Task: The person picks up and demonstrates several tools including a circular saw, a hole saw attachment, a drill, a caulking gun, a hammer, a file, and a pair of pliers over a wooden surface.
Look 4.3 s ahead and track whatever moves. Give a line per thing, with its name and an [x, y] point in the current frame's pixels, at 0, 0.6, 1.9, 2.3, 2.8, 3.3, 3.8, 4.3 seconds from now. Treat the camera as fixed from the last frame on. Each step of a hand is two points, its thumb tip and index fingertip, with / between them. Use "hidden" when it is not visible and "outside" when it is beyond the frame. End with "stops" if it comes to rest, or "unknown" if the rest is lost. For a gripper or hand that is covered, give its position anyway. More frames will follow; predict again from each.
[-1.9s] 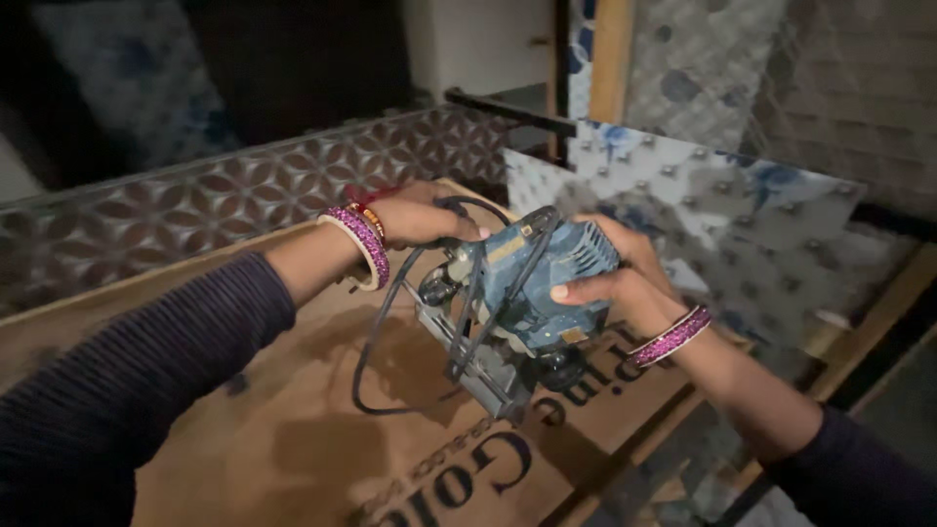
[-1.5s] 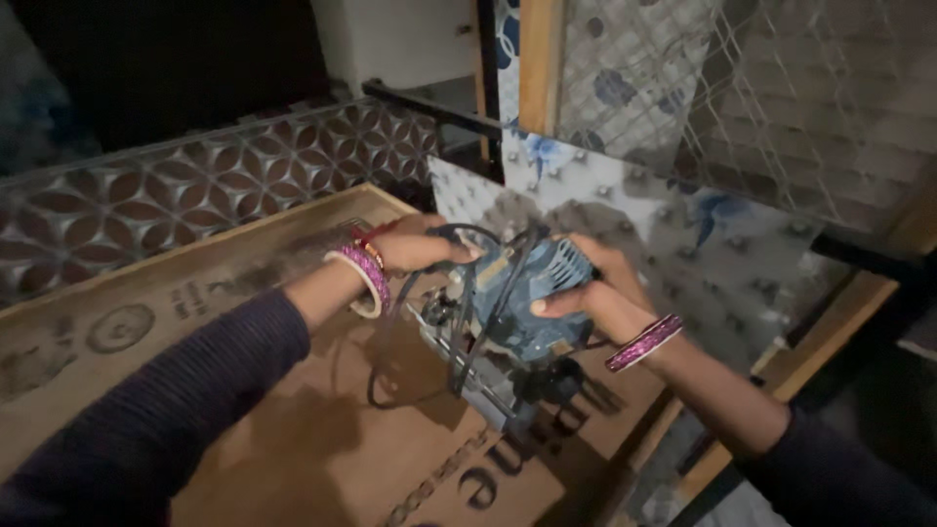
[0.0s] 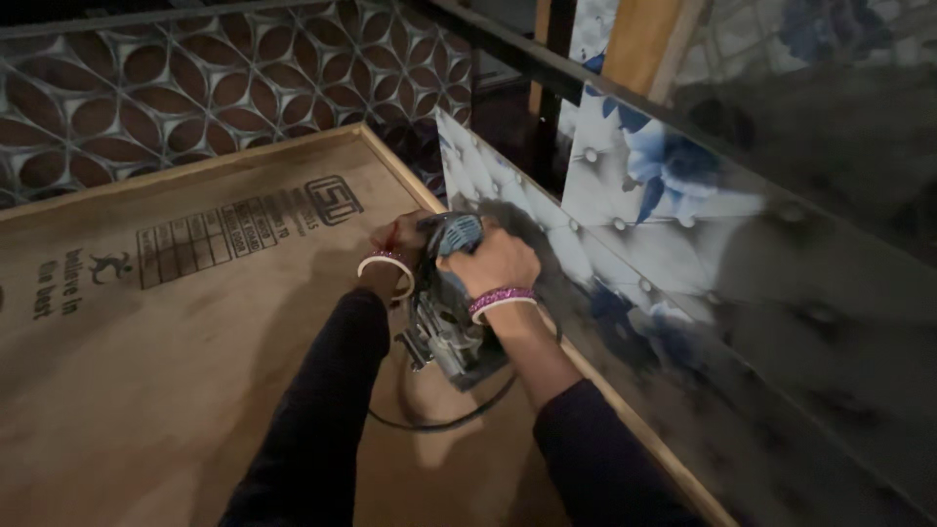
blue-grey power router with black cord: [454, 293] [442, 286] [534, 269] [534, 269] hidden hidden hidden hidden
left hand: [437, 258]/[430, 241] [411, 311]/[398, 284] [156, 325]/[151, 267] outside unknown
right hand: [445, 261]/[481, 227] [465, 293]/[449, 243] [276, 312]/[262, 245] outside unknown

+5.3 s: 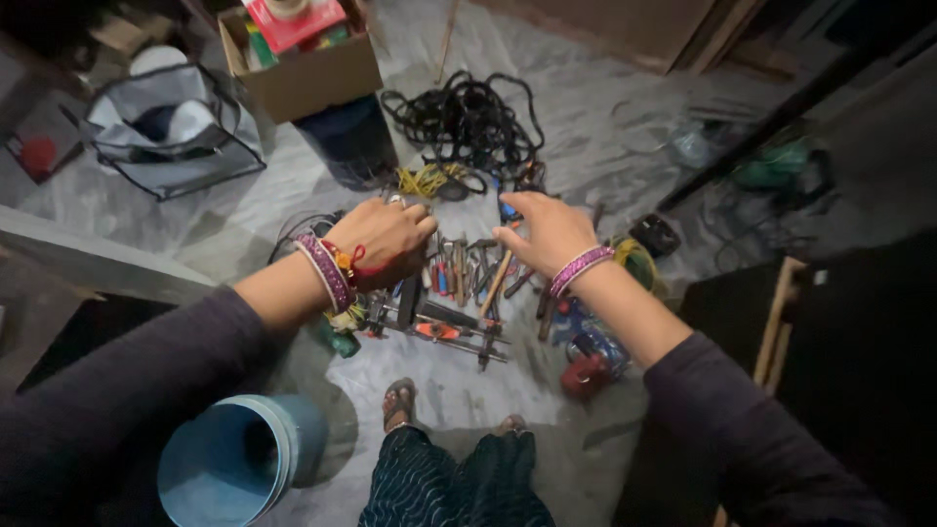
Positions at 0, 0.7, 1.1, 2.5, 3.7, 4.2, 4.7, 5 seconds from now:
orange drilling jig with steel rods: [436, 332] [436, 332] [441, 324] [445, 323] [517, 342] [726, 383] outside outside
left hand: [421, 252]/[418, 236] [411, 312]/[425, 288] [413, 328]/[419, 315] [419, 340]/[422, 320] [427, 351]/[462, 288] [509, 243]/[546, 193] [733, 354]/[821, 280] [931, 483]/outside
right hand: [495, 232]/[506, 196] [457, 305]/[472, 298] [455, 327]/[464, 318] [440, 337]/[444, 332] [534, 312]/[543, 338] outside unknown

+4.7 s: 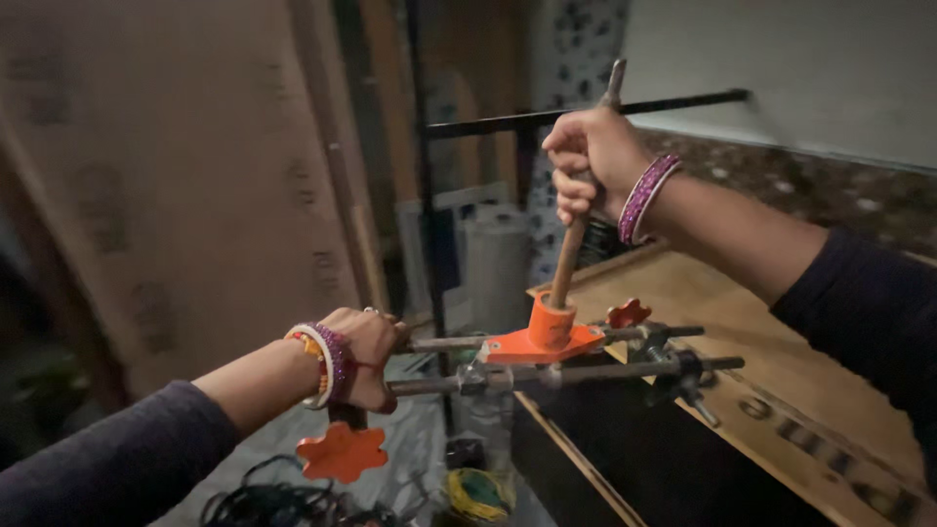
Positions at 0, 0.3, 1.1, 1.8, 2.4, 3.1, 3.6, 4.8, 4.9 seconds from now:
orange drilling jig with steel rods: [545, 343] [676, 342] outside outside outside outside outside outside outside
left hand: [384, 402]/[388, 350] [492, 369]/[501, 336] [815, 403]/[831, 369] [888, 445]/[913, 428] [880, 451]/[880, 440] [871, 419]/[877, 404] [858, 399]/[860, 365] [838, 340]/[816, 313] [856, 335]/[817, 311]
right hand: [550, 137]/[591, 154] [712, 139]/[756, 157] outside outside outside outside outside outside outside

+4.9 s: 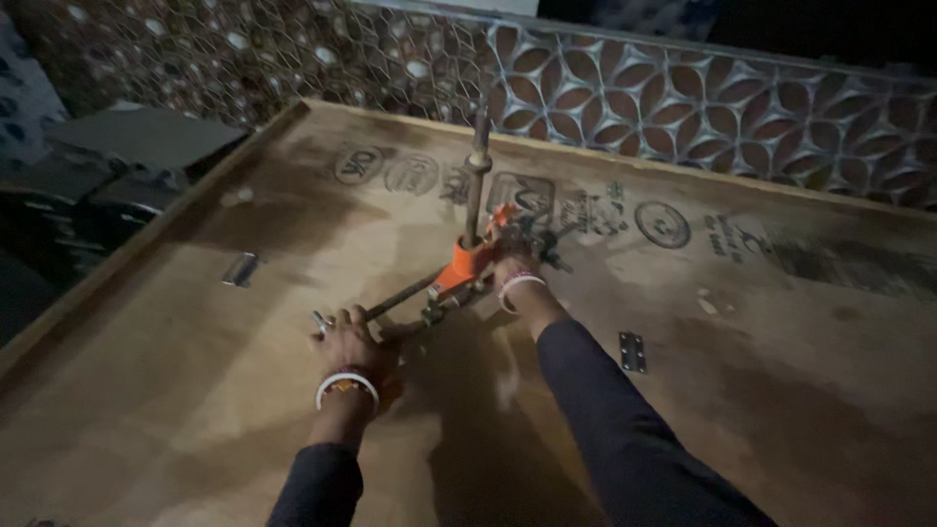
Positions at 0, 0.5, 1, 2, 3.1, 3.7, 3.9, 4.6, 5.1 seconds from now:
orange drilling jig with steel rods: [463, 268] [475, 270] [528, 284] [519, 196] [526, 157] [532, 168] [532, 168] [532, 168] hidden
left hand: [404, 339]/[358, 314] [415, 333]/[395, 342] [507, 505]/[510, 410] [516, 317]/[492, 242] [514, 263]/[499, 199] [468, 304]/[481, 255] [427, 328]/[434, 284] outside unknown
right hand: [503, 260]/[497, 229] [424, 446]/[437, 382] [535, 473]/[536, 424] [530, 297]/[535, 272] [545, 230]/[549, 223] [560, 319]/[553, 305] [523, 284]/[521, 262] outside unknown

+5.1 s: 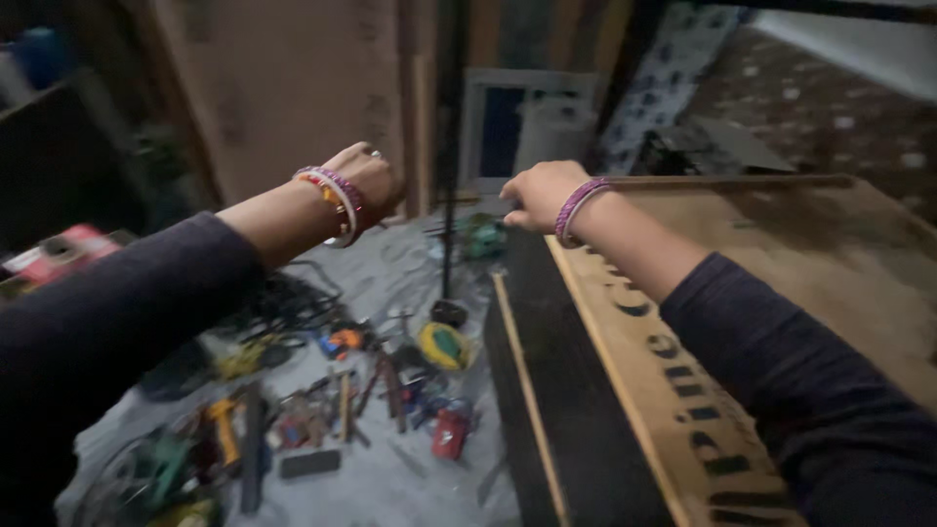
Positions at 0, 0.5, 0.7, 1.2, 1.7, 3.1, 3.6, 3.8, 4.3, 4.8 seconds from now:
green heat gun with black cord: [165, 461] [165, 461] [165, 461] [165, 461] [165, 461] [165, 461] [165, 461] [165, 461] [188, 450] [201, 454]
left hand: [375, 216]/[374, 209] [218, 241]/[206, 230] [170, 248]/[168, 245] [185, 281]/[181, 264] [178, 292]/[170, 279] [63, 474]/[28, 474] [120, 524]/[83, 526] outside outside outside
right hand: [508, 222]/[508, 198] [320, 230]/[318, 204] [286, 244]/[284, 219] [258, 246]/[251, 229] [235, 249]/[221, 236] [135, 398]/[105, 385] [167, 460]/[151, 430] [176, 468]/[166, 434] [203, 463]/[193, 444] [217, 459]/[219, 438]

